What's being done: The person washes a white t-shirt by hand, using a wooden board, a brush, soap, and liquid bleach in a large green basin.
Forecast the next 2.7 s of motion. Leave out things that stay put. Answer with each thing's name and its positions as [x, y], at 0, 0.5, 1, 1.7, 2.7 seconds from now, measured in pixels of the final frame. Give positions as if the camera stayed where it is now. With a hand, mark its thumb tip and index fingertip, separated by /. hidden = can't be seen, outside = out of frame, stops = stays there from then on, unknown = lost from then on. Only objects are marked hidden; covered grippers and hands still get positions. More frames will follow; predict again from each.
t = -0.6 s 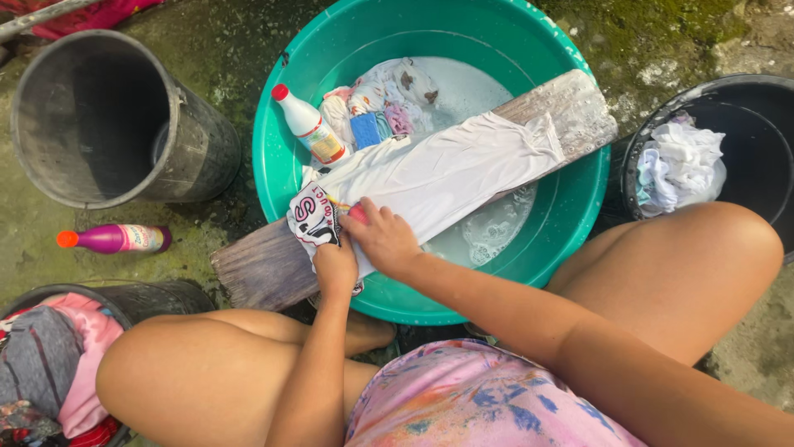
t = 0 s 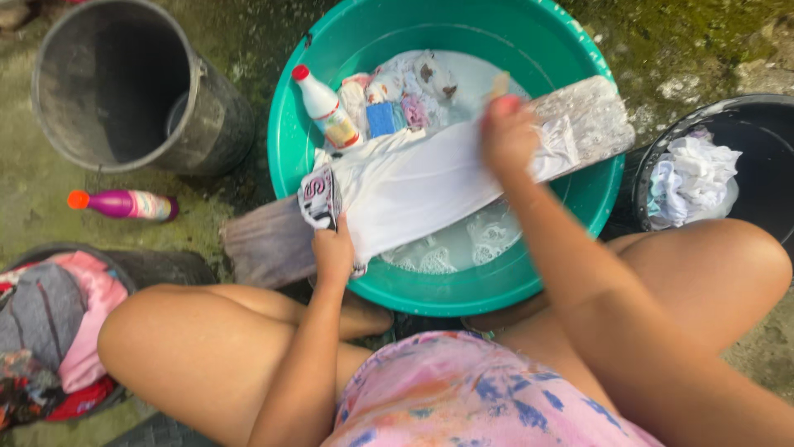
white printed t-shirt: [422, 184] [430, 151] [439, 155] [426, 177] [429, 155]
pink and blue scrubber: [502, 109] [536, 98] [627, 125] [446, 145] [620, 141]
left hand: [344, 210]/[341, 226] [276, 117]/[309, 109] [304, 199]/[300, 190] [317, 210]/[324, 234] [277, 209]/[278, 203]
right hand: [479, 125]/[495, 107] [528, 80]/[528, 75] [612, 115]/[642, 98] [433, 163]/[431, 142] [595, 128]/[632, 108]

